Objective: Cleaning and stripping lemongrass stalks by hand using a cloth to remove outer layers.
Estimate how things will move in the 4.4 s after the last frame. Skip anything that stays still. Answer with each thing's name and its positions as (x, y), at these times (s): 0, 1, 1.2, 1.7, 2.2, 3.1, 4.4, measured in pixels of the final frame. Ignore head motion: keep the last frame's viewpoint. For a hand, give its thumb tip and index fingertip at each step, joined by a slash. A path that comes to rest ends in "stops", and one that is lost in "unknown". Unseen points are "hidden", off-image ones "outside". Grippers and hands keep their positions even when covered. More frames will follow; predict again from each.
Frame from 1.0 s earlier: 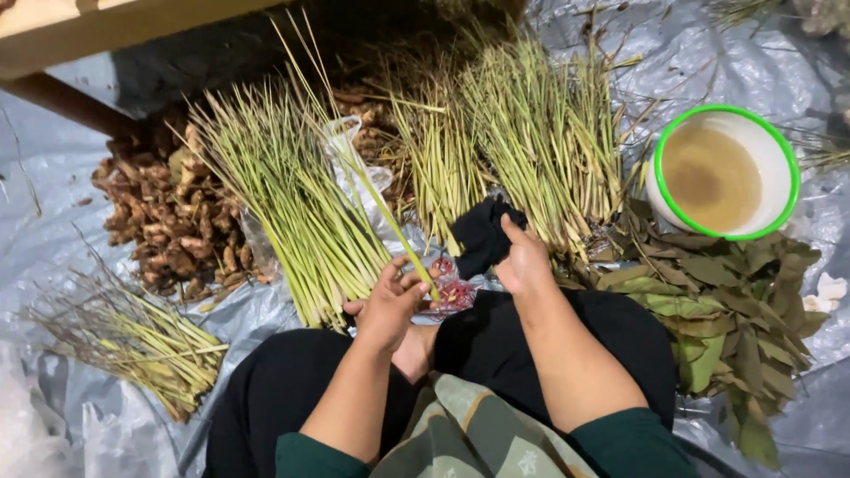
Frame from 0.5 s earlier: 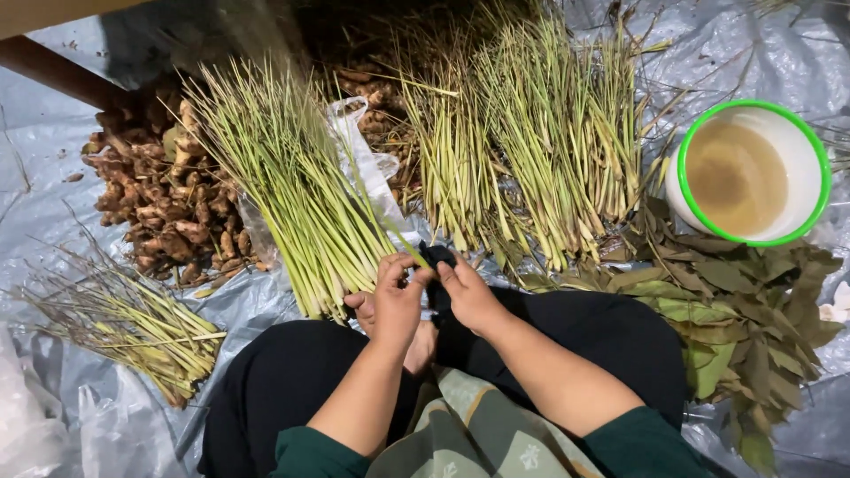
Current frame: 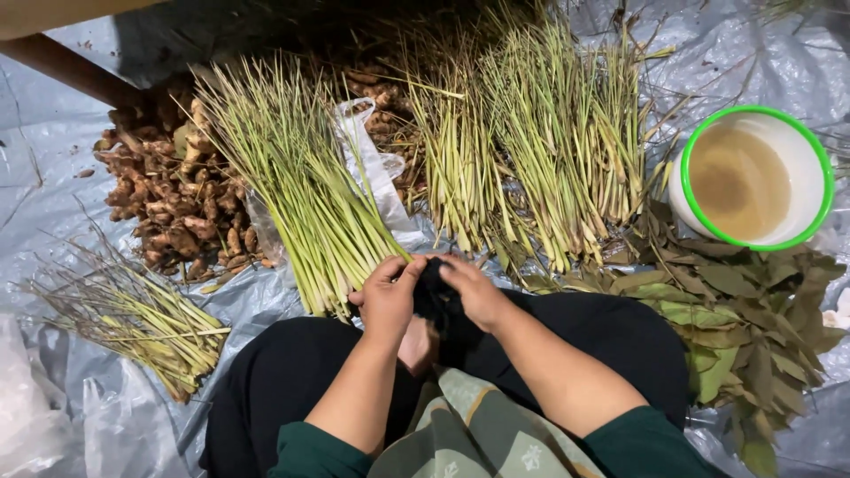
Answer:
single lemongrass stalk: (356, 198) (364, 188) (367, 188) (392, 181) (384, 186) (524, 149) (538, 167)
black cloth: (434, 288) (432, 296) (426, 301) (435, 307) (433, 302) (456, 248) (482, 241)
left hand: (423, 259)/(420, 262) (422, 259)/(424, 261) (409, 254)/(411, 252) (429, 265)/(424, 250) (422, 262)/(425, 256) (463, 287)/(451, 280) (473, 307)/(460, 294)
right hand: (437, 268)/(429, 254) (439, 267)/(434, 287) (425, 285)/(417, 284) (435, 272)/(429, 290) (433, 275)/(426, 287) (486, 234)/(474, 230) (505, 223)/(499, 224)

